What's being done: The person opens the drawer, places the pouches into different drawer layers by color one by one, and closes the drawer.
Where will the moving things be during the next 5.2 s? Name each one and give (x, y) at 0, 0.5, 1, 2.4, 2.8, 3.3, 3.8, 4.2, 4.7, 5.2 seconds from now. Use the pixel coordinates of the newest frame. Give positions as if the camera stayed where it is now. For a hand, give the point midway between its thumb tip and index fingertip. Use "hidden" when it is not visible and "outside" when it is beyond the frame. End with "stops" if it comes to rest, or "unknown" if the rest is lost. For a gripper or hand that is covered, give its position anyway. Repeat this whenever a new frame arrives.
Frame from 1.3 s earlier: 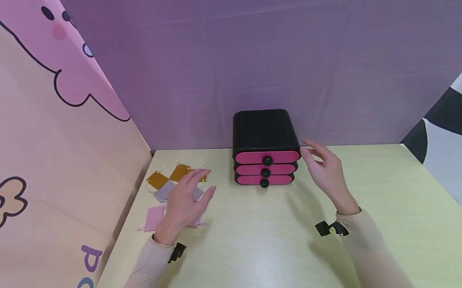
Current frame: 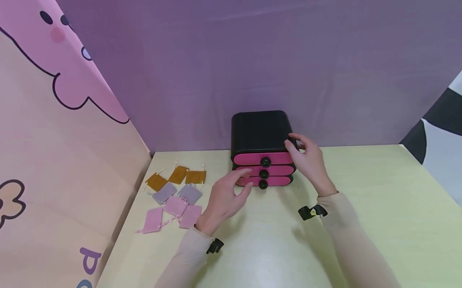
pink drawer with black knob: (265, 159) (265, 159) (265, 160) (265, 162) (266, 164) (267, 165) (267, 167) (268, 170) (269, 172) (270, 174)
left hand: (260, 176) (270, 169) (275, 164) (276, 167) (277, 171) (277, 173) (279, 178) (279, 185) (279, 190) (280, 195)

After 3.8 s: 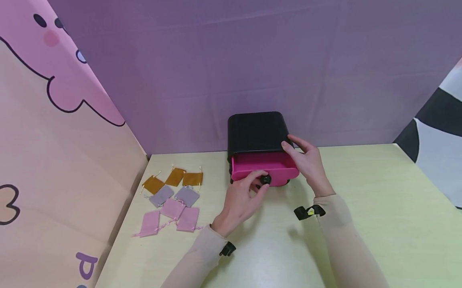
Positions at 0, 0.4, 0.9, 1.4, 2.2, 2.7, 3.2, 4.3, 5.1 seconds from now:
left hand: (275, 179) (276, 185) (276, 190) (277, 195) (275, 195) (269, 199) (245, 205) (203, 216) (197, 224)

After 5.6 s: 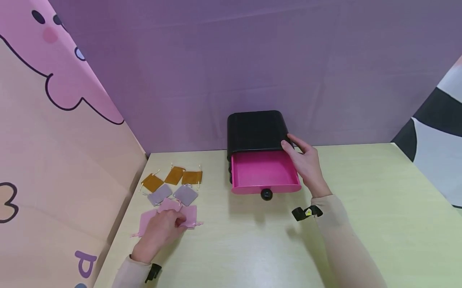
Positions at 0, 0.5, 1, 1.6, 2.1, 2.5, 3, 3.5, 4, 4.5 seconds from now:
pink drawstring pouch: (188, 216) (189, 216) (190, 217) (193, 208) (195, 202) (196, 195) (198, 189) (201, 187) (207, 185) (210, 184)
left hand: (197, 223) (197, 222) (198, 223) (202, 214) (203, 208) (204, 201) (207, 196) (209, 194) (215, 192) (217, 192)

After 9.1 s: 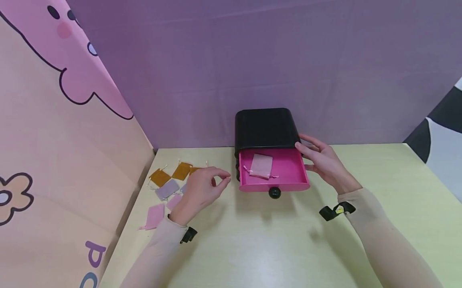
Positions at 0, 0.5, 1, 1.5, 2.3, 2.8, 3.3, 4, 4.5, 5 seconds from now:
pink drawstring pouch: (174, 202) (174, 202) (174, 202) (174, 202) (181, 205) (181, 206) (182, 208) (184, 207) (186, 203) (190, 200)
left hand: (239, 177) (215, 189) (197, 197) (189, 201) (188, 206) (189, 206) (189, 207) (191, 204) (193, 201) (198, 197)

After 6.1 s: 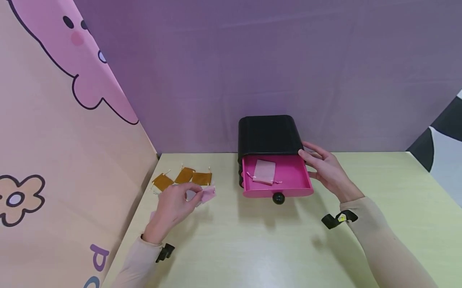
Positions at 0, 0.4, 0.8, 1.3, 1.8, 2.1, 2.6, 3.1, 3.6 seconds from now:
pink drawstring pouch: (207, 194) (216, 190) (225, 186) (236, 182) (247, 176) (253, 172) (262, 168) (269, 171) (268, 172)
left hand: (213, 191) (221, 187) (230, 183) (240, 178) (250, 173) (255, 171) (264, 167) (272, 167) (262, 169)

